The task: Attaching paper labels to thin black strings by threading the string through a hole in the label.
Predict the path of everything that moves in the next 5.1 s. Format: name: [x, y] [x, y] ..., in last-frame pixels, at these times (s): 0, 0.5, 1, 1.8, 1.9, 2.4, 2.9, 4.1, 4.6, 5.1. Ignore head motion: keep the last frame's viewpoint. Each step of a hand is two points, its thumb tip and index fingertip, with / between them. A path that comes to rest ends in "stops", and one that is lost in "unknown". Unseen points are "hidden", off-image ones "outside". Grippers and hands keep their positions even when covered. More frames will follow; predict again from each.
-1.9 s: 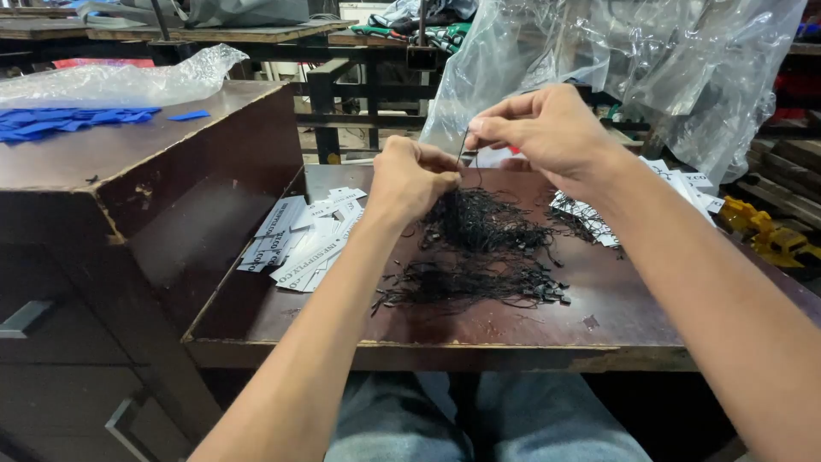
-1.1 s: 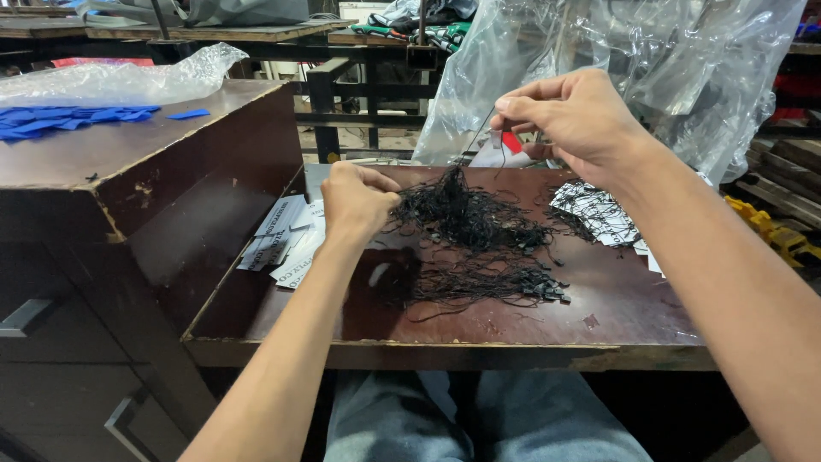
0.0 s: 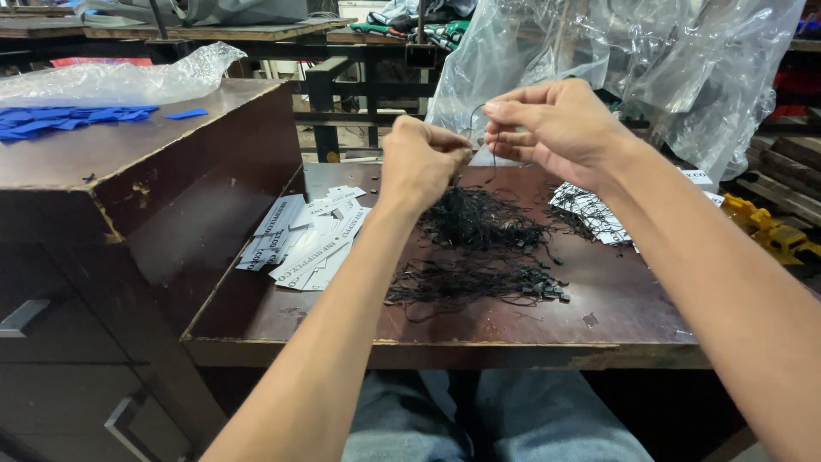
thin black string: [475, 113] [433, 135] [420, 138] [379, 161] [377, 161] [392, 163] [392, 163] [415, 205] [425, 213] [425, 236]
left hand: [473, 151]/[475, 148] [433, 126]/[440, 116] [427, 125]/[425, 125] [380, 145]/[385, 150] [379, 146]/[382, 150] [398, 142]/[402, 148] [399, 147]/[404, 152] [374, 268]/[384, 260] [305, 225]/[315, 218] [314, 244]/[324, 222]
right hand: [484, 113]/[481, 117] [441, 190]/[442, 179] [434, 175]/[428, 167] [469, 182]/[471, 169] [474, 193]/[476, 175] [414, 193]/[402, 169] [431, 182]/[428, 170] [423, 183]/[429, 182] [426, 197]/[426, 192] [422, 229]/[416, 214]

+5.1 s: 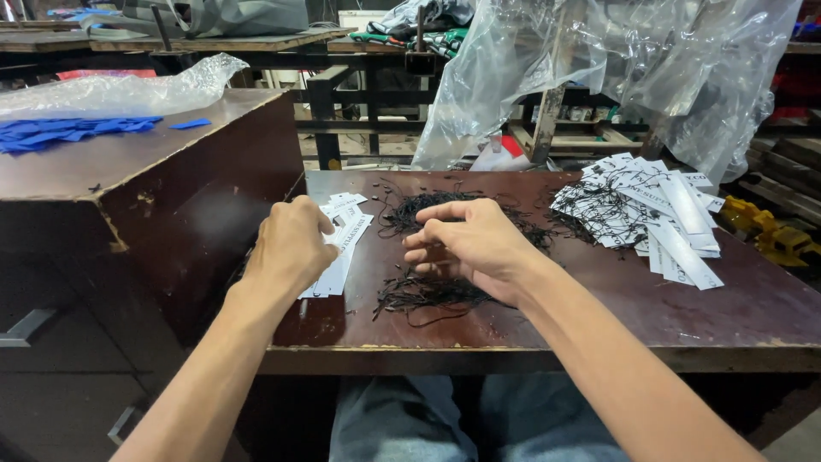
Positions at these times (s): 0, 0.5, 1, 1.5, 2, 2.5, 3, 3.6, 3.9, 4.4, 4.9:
thin black string: [426, 241] [420, 243] [422, 236] [437, 241] [438, 248] [438, 250] [436, 249] [432, 250] [428, 251] [398, 234] [368, 211]
white printed paper label: [343, 254] [346, 251] [389, 270] [393, 265] [402, 264] [408, 266] [412, 264] [414, 265] [408, 267] [410, 246] [406, 221]
left hand: [316, 250]/[325, 229] [360, 238]/[364, 214] [409, 236]/[395, 217] [403, 225]/[395, 211] [412, 228]/[402, 211] [417, 229]/[408, 215] [414, 227]/[405, 213] [420, 231]/[419, 224] [413, 238]/[410, 230] [393, 211]/[389, 205] [371, 213]/[371, 207]
right hand: [422, 234]/[416, 220] [416, 237]/[409, 235] [418, 223]/[428, 231] [424, 219]/[418, 224] [418, 225]/[409, 234] [418, 227]/[406, 233] [422, 230]/[407, 231] [419, 229]/[411, 228] [417, 232]/[405, 228] [406, 226]/[410, 222] [396, 248]/[407, 217]

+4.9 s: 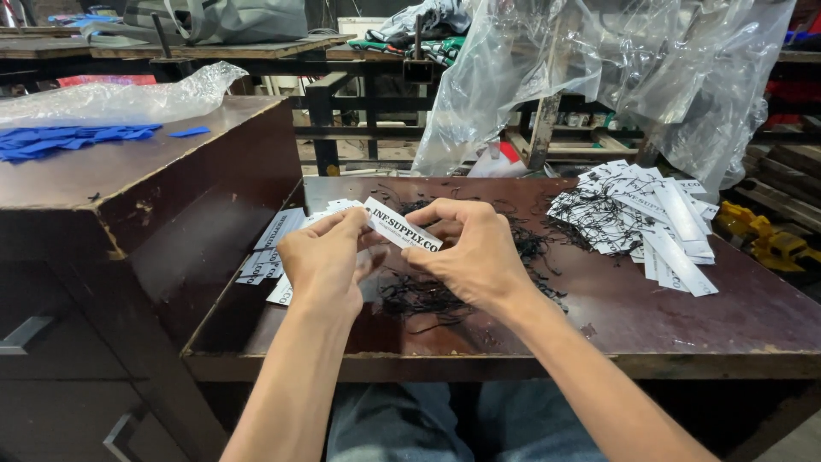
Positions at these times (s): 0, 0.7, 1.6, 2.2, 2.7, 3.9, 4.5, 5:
thin black string: [366, 218] [359, 211] [357, 213] [466, 202] [562, 182] hidden hidden hidden
white printed paper label: [403, 228] [410, 230] [442, 232] [497, 217] [593, 197] [622, 197] hidden hidden
left hand: [368, 220]/[368, 215] [342, 209]/[335, 218] [307, 213]/[304, 217] [356, 228]/[352, 224] [341, 233]/[346, 239] [349, 241]/[358, 257] [350, 253]/[360, 259] [379, 236]/[389, 245]
right hand: [393, 256]/[404, 225] [409, 247]/[416, 218] [447, 246]/[453, 221] [495, 239]/[507, 221] [593, 218]/[611, 199] [613, 203]/[625, 213] [453, 230]/[456, 224] [460, 228]/[458, 225]

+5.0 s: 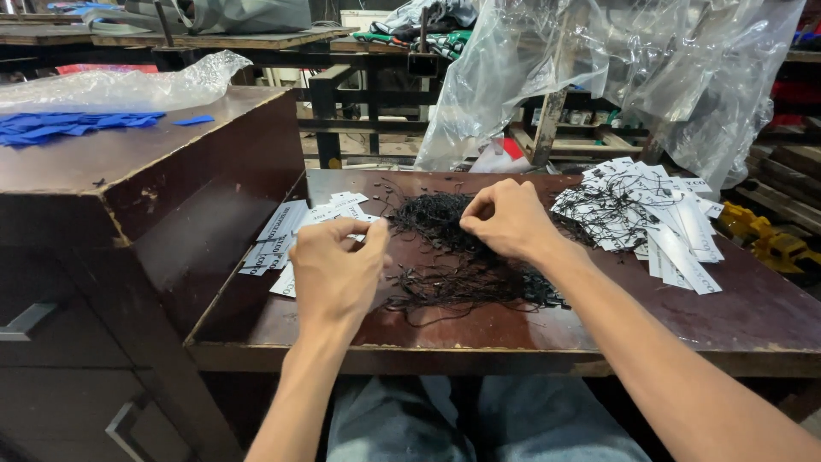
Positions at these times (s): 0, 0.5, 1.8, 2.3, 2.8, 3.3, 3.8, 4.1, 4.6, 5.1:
thin black string: hidden [454, 214] [447, 234] [448, 228] [442, 239] [408, 234] [378, 218] [371, 215] [359, 214] [352, 210]
left hand: [386, 227]/[395, 236] [443, 208]/[451, 210] [447, 242]/[448, 243] [445, 222]/[439, 215] [443, 231]/[440, 223] [414, 217]/[416, 213] [385, 195]/[386, 194] [376, 192]/[378, 191] [364, 187]/[367, 187] [356, 181]/[359, 181]
right hand: [465, 221]/[463, 219] [457, 207]/[461, 189] [455, 203]/[457, 209] [446, 206]/[448, 198] [451, 199]/[450, 191] [451, 213]/[451, 199] [454, 211]/[453, 208] [473, 191]/[471, 191] [468, 210]/[467, 210] [460, 202]/[457, 196]

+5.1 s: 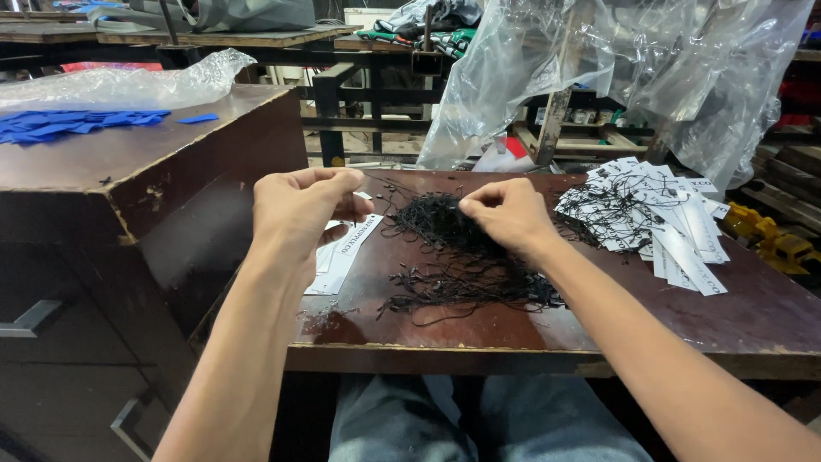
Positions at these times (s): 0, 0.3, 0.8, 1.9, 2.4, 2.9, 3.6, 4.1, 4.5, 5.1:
thin black string: [355, 209] [349, 229] [327, 229] [328, 245] [334, 251] [366, 249] [390, 257] [411, 258] [415, 238] [433, 231]
left hand: [360, 180]/[362, 180] [354, 207]/[355, 207] [331, 200]/[331, 198] [328, 213]/[330, 209] [334, 209]/[336, 207] [377, 225]/[378, 221] [365, 240]/[364, 231] [353, 217]/[354, 204] [366, 226]/[353, 224] [370, 219]/[372, 222]
right hand: [464, 201]/[461, 196] [487, 189]/[486, 187] [509, 200]/[505, 190] [489, 183]/[487, 181] [456, 201]/[452, 195] [378, 229]/[364, 199] [382, 255]/[381, 248] [405, 245]/[397, 236] [419, 226]/[412, 229] [432, 218]/[428, 226]

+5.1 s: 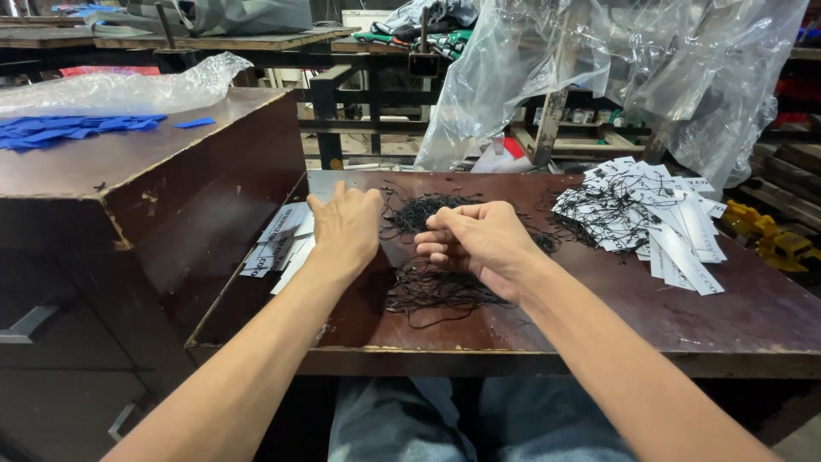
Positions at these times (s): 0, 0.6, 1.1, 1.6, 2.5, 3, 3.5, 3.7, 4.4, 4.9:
white printed paper label: hidden hidden [350, 278] [387, 213] hidden hidden hidden [429, 258] [431, 269] [439, 275]
left hand: [367, 220]/[370, 223] [365, 214]/[379, 222] [359, 209]/[367, 217] [384, 202]/[394, 195] [417, 237]/[417, 226] [413, 235]/[404, 217] [421, 231]/[412, 217] [401, 233]/[417, 223] [414, 231]/[414, 225] [415, 232]/[415, 228]
right hand: [429, 219]/[425, 227] [432, 228]/[428, 221] [428, 238]/[428, 225] [429, 227]/[432, 219] [432, 220]/[439, 209] [438, 216]/[445, 208] [435, 220]/[442, 210] [429, 222]/[436, 212] [429, 223]/[436, 210] [422, 226]/[428, 211]

